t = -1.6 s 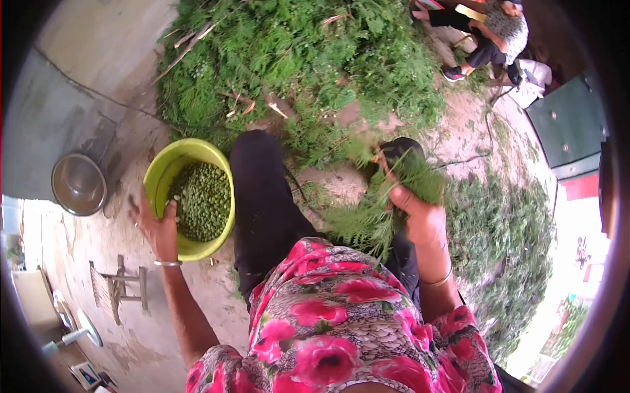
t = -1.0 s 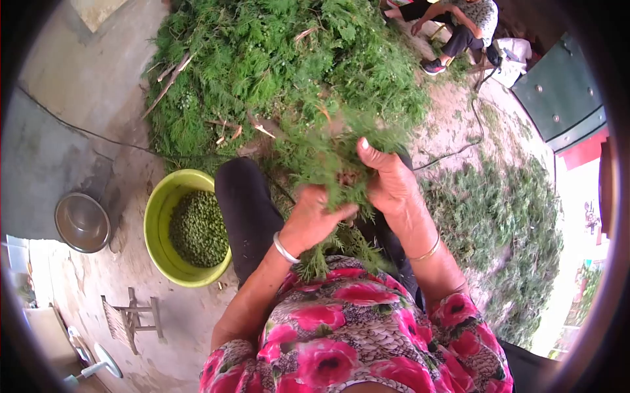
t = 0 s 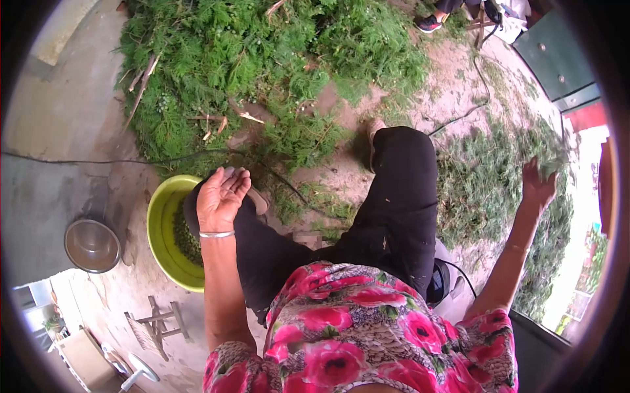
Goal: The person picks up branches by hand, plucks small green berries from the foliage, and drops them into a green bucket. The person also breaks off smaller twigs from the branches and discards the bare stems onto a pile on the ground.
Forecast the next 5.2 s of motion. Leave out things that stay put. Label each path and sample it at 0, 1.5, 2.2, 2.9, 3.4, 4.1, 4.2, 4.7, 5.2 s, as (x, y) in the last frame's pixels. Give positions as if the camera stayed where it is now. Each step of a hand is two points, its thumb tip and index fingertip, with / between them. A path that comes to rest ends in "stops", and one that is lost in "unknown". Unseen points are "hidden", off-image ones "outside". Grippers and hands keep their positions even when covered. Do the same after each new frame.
small cypress sprig: hidden (283, 110) (375, 34) hidden hidden hidden hidden hidden hidden
bunch of cypress sprigs with a thin brown stem: (300, 140) (300, 140) (300, 140) (300, 134) (293, 104) (270, 87) (275, 91) (303, 82) (311, 55)
left hand: (222, 166)/(232, 170) (287, 87)/(289, 86) (388, 68)/(388, 58) (291, 150)/(278, 139) (277, 106)/(279, 100) (249, 71)/(252, 64) (256, 71)/(259, 64) (268, 62)/(261, 55) (301, 86)/(285, 68)
right hand: (549, 166)/(540, 158) (321, 98)/(323, 92) (345, 121)/(347, 115) (343, 122)/(338, 112) (342, 105)/(334, 93) (280, 107)/(289, 109) (283, 108)/(285, 105) (317, 97)/(294, 91) (302, 69)/(305, 64)

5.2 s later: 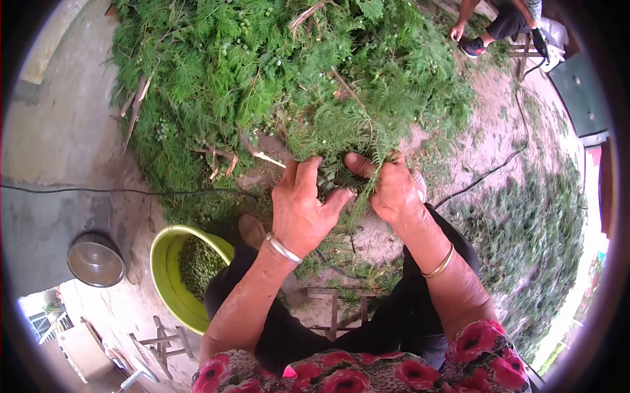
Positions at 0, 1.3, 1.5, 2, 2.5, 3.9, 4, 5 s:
bunch of cypress sprigs with a thin brown stem: (364, 133) (368, 140) (372, 141) (368, 140) (366, 141) (369, 139) (377, 136) (368, 138)
handful of green berries: hidden (330, 191) (334, 188) (336, 187) hidden (340, 193) (342, 196) (326, 186)
left hand: (345, 188)/(322, 158) (327, 176)/(329, 173) (318, 166)/(337, 162) (332, 180)/(331, 173) (341, 185)/(341, 182) (346, 177)/(348, 176) (343, 179)/(349, 179) (311, 155)/(330, 152)
right hand: (349, 156)/(353, 146) (368, 166)/(370, 146) (370, 158)/(370, 143) (367, 149)/(371, 144) (370, 147)/(373, 146) (368, 147)/(368, 145) (382, 141)/(380, 142) (356, 167)/(361, 141)

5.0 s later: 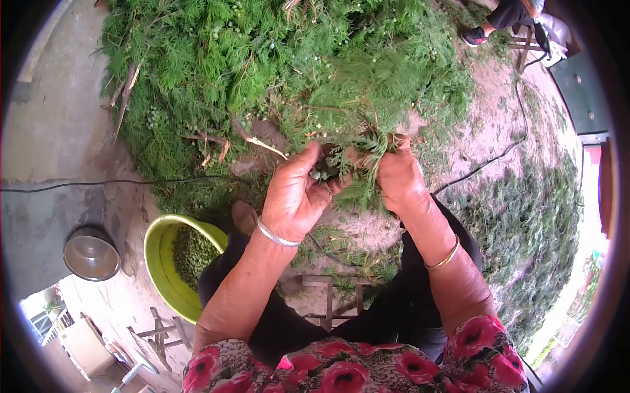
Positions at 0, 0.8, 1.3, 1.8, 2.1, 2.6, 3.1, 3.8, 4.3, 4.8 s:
bunch of cypress sprigs with a thin brown stem: (366, 123) (408, 136) (428, 147) (387, 125) (352, 158) (536, 188) hidden hidden hidden hidden
handful of green berries: (321, 173) (228, 172) hidden hidden hidden hidden hidden hidden hidden hidden
tiny cypress leaf tip: hidden hidden hidden hidden hidden hidden hidden hidden (412, 178) (442, 161)
left hand: (305, 140)/(326, 137) (218, 158)/(227, 150) (159, 267)/(148, 260) (360, 179)/(364, 166) (368, 151)/(365, 144) (508, 216)/(511, 207) (326, 186)/(328, 185) (326, 179)/(326, 177) (409, 178)/(407, 163) (337, 178)/(335, 175)
right hand: (353, 153)/(358, 126) (421, 110)/(413, 121) (432, 122)/(426, 129) (388, 159)/(390, 136) (382, 203)/(380, 171) (426, 168)/(429, 154) (459, 160)/(445, 161) (447, 157)/(438, 166) (414, 192)/(419, 184) (437, 164)/(434, 175)

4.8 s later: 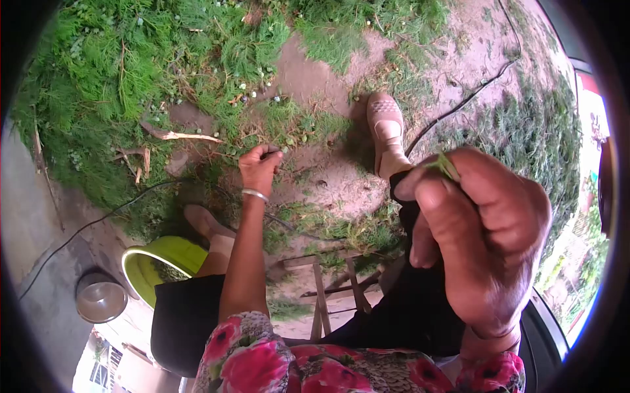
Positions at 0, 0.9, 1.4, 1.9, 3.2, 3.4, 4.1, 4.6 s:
tiny cypress leaf tip: (445, 165) (434, 173) (456, 156) (417, 170) hidden hidden hidden hidden
handful of green berries: hidden (293, 154) hidden hidden hidden hidden hidden (223, 294)
short cypress twig: hidden hidden hidden hidden (246, 163) (251, 168) (277, 331) (278, 278)
left hand: (279, 153)/(276, 149) (287, 158)/(290, 146) (305, 141)/(301, 137) (276, 109)/(278, 107) (236, 158)/(230, 158) (239, 166)/(234, 163) (225, 325)/(246, 259) (292, 334)/(236, 233)
right hand: (435, 181)/(424, 199) (406, 188)/(407, 190) (441, 179)/(445, 173) (454, 192)/(458, 174) (409, 217)/(414, 187) (404, 220)/(408, 190) (329, 263)/(305, 253) (281, 225)/(285, 238)

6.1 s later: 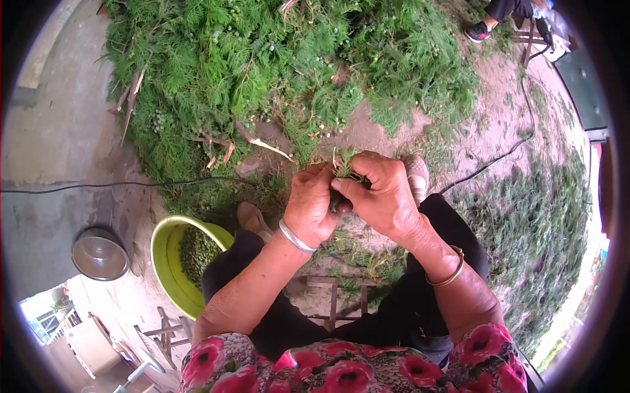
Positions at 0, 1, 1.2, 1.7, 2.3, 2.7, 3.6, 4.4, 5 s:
handful of green berries: hidden (338, 192) (342, 185) (339, 189) (352, 202) (323, 190) hidden hidden hidden
short cypress twig: (346, 169) (373, 164) (389, 180) (400, 189) (373, 166) (406, 184) (371, 195) (392, 178) (385, 147)
bushy cypress sprig: hidden hidden hidden (334, 103) (334, 103) (334, 103) (334, 103) (341, 108) (314, 119)
left hand: (335, 158)/(342, 166) (337, 160)/(359, 159) (331, 152)/(353, 160) (344, 165)/(352, 166) (329, 143)/(370, 179) (326, 167)/(333, 170) (261, 178)/(258, 160) (326, 138)/(329, 121) (301, 138)/(304, 134)
right hand: (336, 187)/(350, 179) (354, 171)/(363, 178) (359, 161)/(365, 172) (390, 128)/(387, 149) (359, 173)/(365, 175) (386, 145)/(385, 149) (366, 203)/(373, 200) (384, 182)/(388, 182) (379, 150)/(386, 158)

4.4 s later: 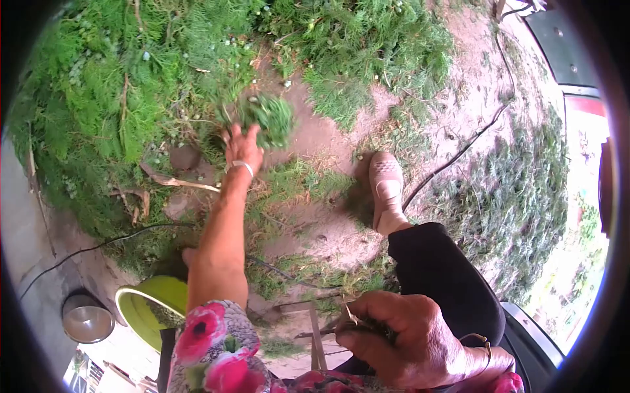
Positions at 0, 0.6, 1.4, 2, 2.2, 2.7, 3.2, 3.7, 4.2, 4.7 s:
short cypress twig: (362, 322) (345, 320) hidden hidden hidden hidden hidden hidden hidden hidden
bushy cypress sprig: (264, 118) (167, 354) hidden hidden outside (323, 375) (407, 357) hidden hidden hidden
a few small green berries: hidden hidden hidden hidden hidden (176, 358) (164, 322) (146, 313) hidden hidden
left hand: (257, 152)/(256, 128) (192, 247)/(195, 236) (235, 387)/(203, 389) (235, 377)/(236, 375) (235, 381)/(237, 369) (155, 358)/(173, 350) (133, 302)/(153, 307) (128, 306)/(131, 296) (143, 347)/(134, 340) (230, 245)/(226, 237)
right hand: (348, 340)/(355, 330) (333, 331)/(350, 326) (262, 347)/(301, 347) (266, 361)/(291, 348) (274, 370)/(301, 347) (337, 321)/(348, 300) (431, 328)/(439, 315) (532, 296)/(547, 275) (350, 382)/(347, 377) (339, 359)/(331, 351)

